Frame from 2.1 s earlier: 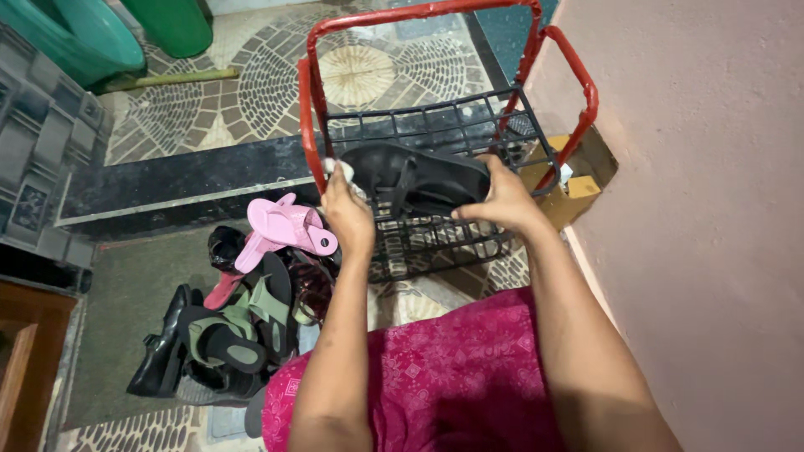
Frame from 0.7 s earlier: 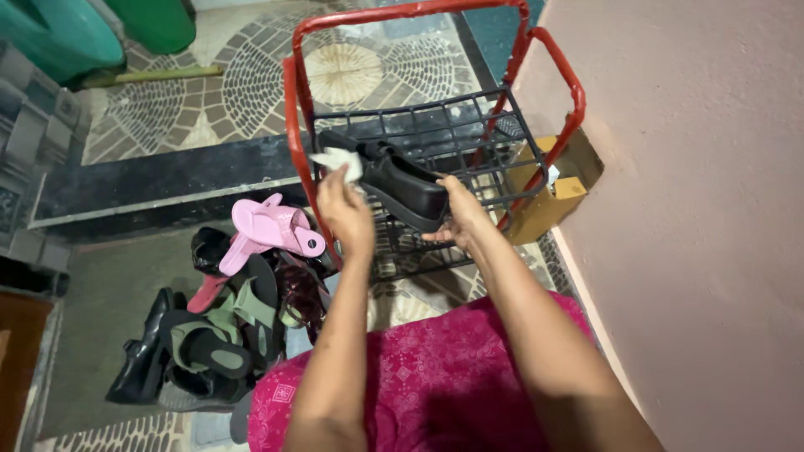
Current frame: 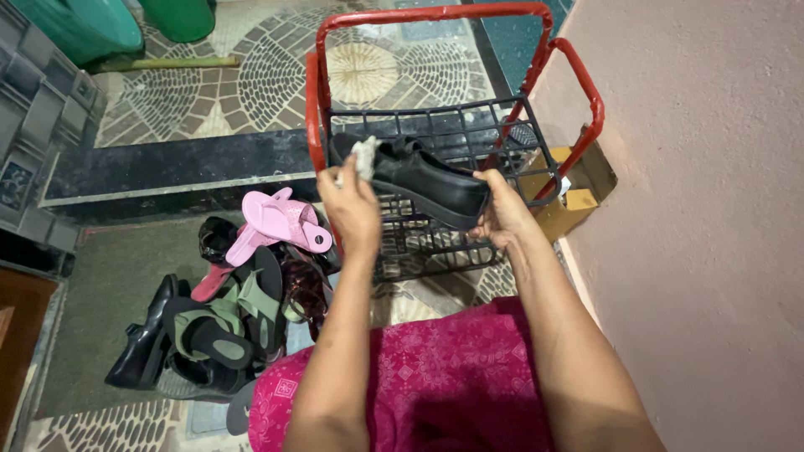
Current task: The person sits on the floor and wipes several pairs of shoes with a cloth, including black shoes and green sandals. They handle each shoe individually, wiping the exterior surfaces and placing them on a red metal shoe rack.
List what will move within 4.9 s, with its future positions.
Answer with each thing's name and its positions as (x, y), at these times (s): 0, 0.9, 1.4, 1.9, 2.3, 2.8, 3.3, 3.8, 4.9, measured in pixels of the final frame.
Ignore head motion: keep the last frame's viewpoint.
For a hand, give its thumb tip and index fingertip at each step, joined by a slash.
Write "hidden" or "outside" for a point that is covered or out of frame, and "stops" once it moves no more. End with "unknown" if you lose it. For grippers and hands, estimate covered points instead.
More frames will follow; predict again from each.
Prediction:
black strap shoe: (415, 180) (438, 174) (449, 153) (438, 164) (437, 183) (438, 186) (410, 186) (432, 188) (449, 146)
white cloth: (363, 157) (357, 145) (506, 197) (365, 154) (367, 146) (411, 157) (470, 174) (354, 165) (185, 254)
left hand: (361, 182)/(357, 157) (355, 167)/(344, 138) (493, 229)/(510, 210) (357, 167)/(354, 151) (367, 164)/(366, 146) (392, 180)/(412, 159) (465, 201)/(485, 183) (345, 189)/(354, 168) (183, 269)/(165, 253)
right hand: (478, 173)/(460, 188) (516, 163)/(499, 170) (516, 156)/(497, 168) (499, 199)/(503, 153) (483, 227)/(487, 159) (475, 221)/(490, 150) (471, 218)/(489, 154) (473, 214)/(492, 150) (428, 188)/(448, 162)

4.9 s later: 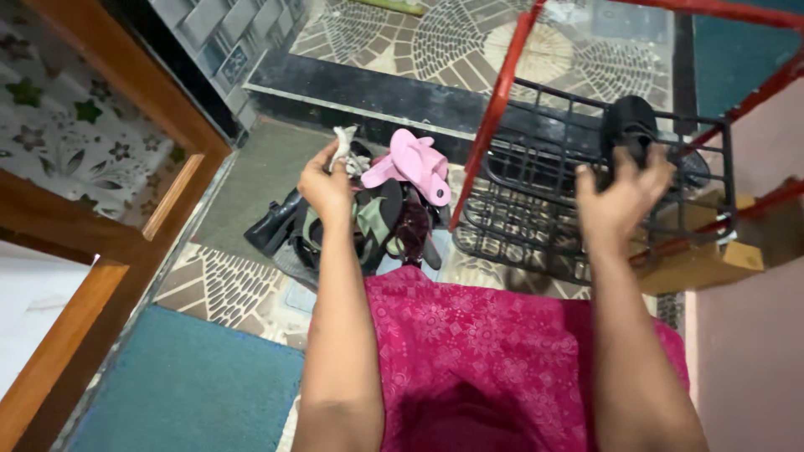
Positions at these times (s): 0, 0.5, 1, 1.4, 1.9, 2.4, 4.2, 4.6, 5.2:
white cloth: (347, 149) (313, 142) (306, 157) (303, 155) (300, 164) (315, 142) (541, 142) (561, 263) (561, 259)
black sandal with green strap: (376, 220) (376, 220) (376, 220) (376, 216) (378, 217) (376, 201) (565, 158) (560, 156) (557, 157)
left hand: (340, 161)/(333, 142) (304, 163)/(307, 141) (296, 170)/(303, 156) (296, 170)/(300, 159) (296, 176)/(299, 170) (314, 164)/(301, 139) (517, 175)/(514, 151) (555, 237)/(555, 226) (547, 237)/(557, 216)
right hand: (583, 172)/(618, 153) (438, 210)/(437, 199) (374, 260)/(373, 242) (364, 238)/(372, 247) (374, 234)/(384, 238) (389, 195)/(401, 205) (600, 186)/(605, 163) (614, 175)/(607, 164) (631, 166)/(602, 164)

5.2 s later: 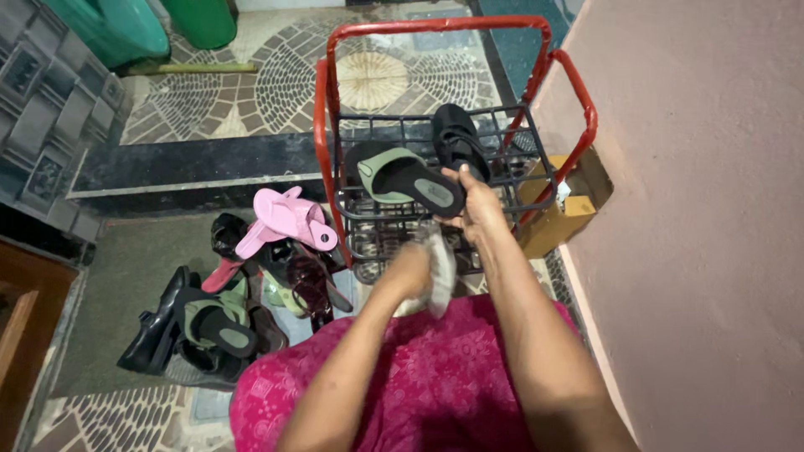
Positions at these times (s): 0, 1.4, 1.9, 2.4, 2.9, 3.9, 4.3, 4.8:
white cloth: (437, 269) (351, 218) (203, 168) (50, 213) (177, 125) (268, 155) (76, 157) (340, 220)
black sandal with green strap: (403, 177) (399, 194) (410, 189) (414, 174) (396, 162) (396, 183) stops
left hand: (418, 254)/(419, 231) (354, 217)/(350, 201) (274, 191)/(217, 176) (152, 209)/(120, 206) (217, 192)/(198, 172) (307, 185)/(286, 174) (183, 216)/(153, 206) (321, 203)/(314, 202)
right hand: (462, 167)/(442, 171) (458, 212)/(447, 183) (465, 193)/(458, 180) (478, 181)/(468, 173) (464, 179)/(456, 168) (442, 223)/(430, 204) (436, 229)/(432, 205) (459, 207)/(450, 177)

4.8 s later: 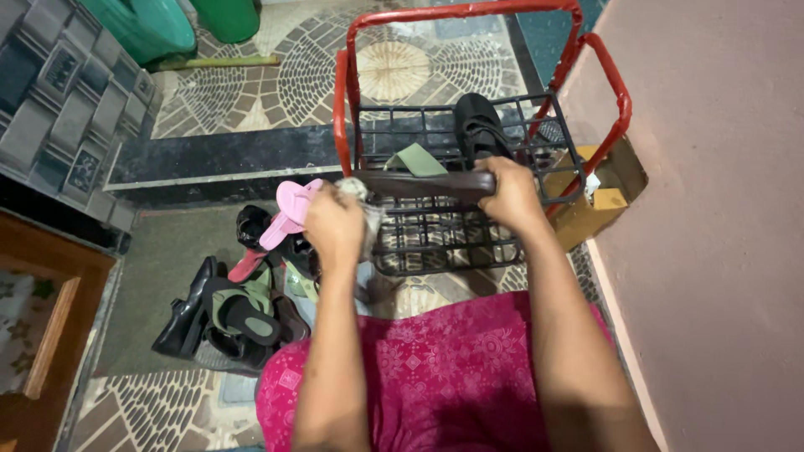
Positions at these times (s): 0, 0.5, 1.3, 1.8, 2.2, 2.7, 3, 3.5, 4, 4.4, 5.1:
white cloth: (363, 211) (437, 229) (399, 167) (406, 253) (135, 239) (205, 134) (185, 213) (141, 165) (383, 157) (466, 194) (370, 138)
black sandal with green strap: (421, 180) (424, 167) (433, 165) (427, 179) (427, 182) (420, 167) (426, 162) (426, 167) (433, 171) (412, 165) (426, 197)
left hand: (345, 193)/(338, 193) (431, 229)/(430, 216) (397, 192)/(391, 181) (398, 224)/(396, 223) (228, 207)/(210, 200) (227, 204)/(214, 193) (277, 191)/(249, 181) (267, 227)/(249, 217) (372, 195)/(368, 188) (448, 227)/(442, 211) (371, 193)/(356, 177)
right hand: (485, 199)/(475, 168) (476, 190)/(483, 164) (481, 168)/(483, 152) (497, 154)/(483, 166) (477, 160)/(467, 178) (462, 185)/(462, 171) (469, 203)/(473, 138) (469, 208)/(466, 153) (465, 210)/(465, 156) (464, 209)/(471, 161) (468, 239)/(471, 206)

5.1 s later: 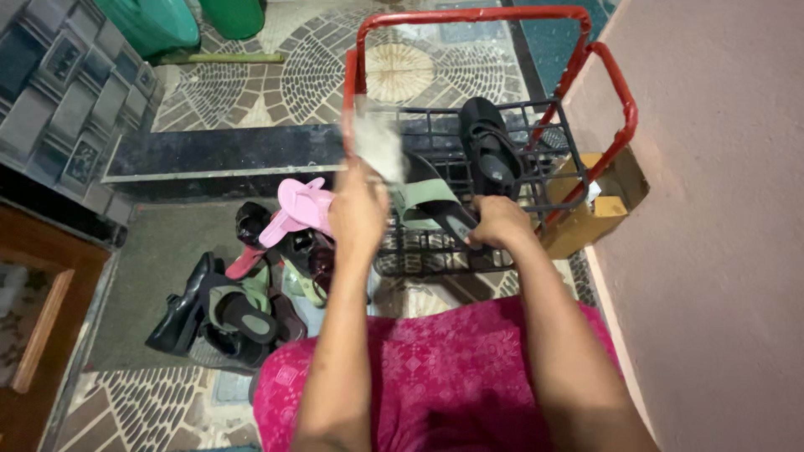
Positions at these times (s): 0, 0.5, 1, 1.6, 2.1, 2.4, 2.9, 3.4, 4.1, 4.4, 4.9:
white cloth: (377, 141) (54, 310) (279, 133) (265, 133) (410, 225) (88, 228) (354, 166) (393, 205) (412, 196) (106, 274) (270, 128)
black sandal with green strap: (430, 201) (430, 194) (429, 192) (429, 190) (426, 186) (428, 187) (432, 186) (431, 186) (427, 180) (428, 174) (428, 173)
left hand: (377, 195)/(362, 179) (157, 265)/(100, 277) (283, 189)/(274, 178) (274, 194)/(266, 177) (392, 208)/(388, 207) (173, 224)/(140, 226) (339, 186)/(329, 172) (389, 204)/(385, 202) (386, 191)/(381, 189) (242, 228)/(193, 241) (279, 190)/(258, 174)
right hand: (470, 243)/(475, 210) (479, 232)/(484, 205) (478, 227)/(484, 199) (481, 224)/(484, 196) (476, 213)/(480, 188) (478, 213)/(482, 187) (477, 211)/(482, 188) (477, 200)/(478, 180) (471, 195)/(477, 180) (472, 191)/(476, 174) (476, 195)/(478, 172)

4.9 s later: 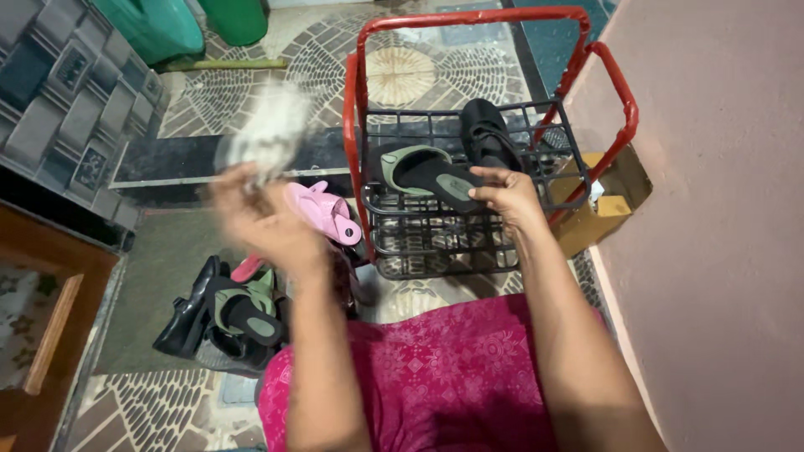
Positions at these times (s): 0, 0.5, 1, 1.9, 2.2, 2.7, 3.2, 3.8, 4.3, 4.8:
white cloth: (266, 129) (454, 251) (265, 176) (374, 227) (65, 259) (263, 134) (383, 214) (445, 240) (409, 181) (333, 183)
left hand: (276, 190)/(255, 174) (431, 253)/(433, 238) (339, 195)/(316, 201) (353, 208)/(348, 212) (146, 243)/(92, 257) (271, 193)/(258, 179) (365, 205)/(360, 202) (423, 228)/(424, 219) (394, 223)/(387, 221) (309, 191)/(308, 184)
right hand: (473, 195)/(474, 172) (473, 194)/(477, 166) (483, 213)/(477, 190) (462, 230)/(468, 193) (462, 230)/(469, 185) (481, 218)/(476, 168) (476, 216)/(481, 162) (462, 204)/(483, 155) (462, 210)/(470, 157) (468, 174)/(460, 188)

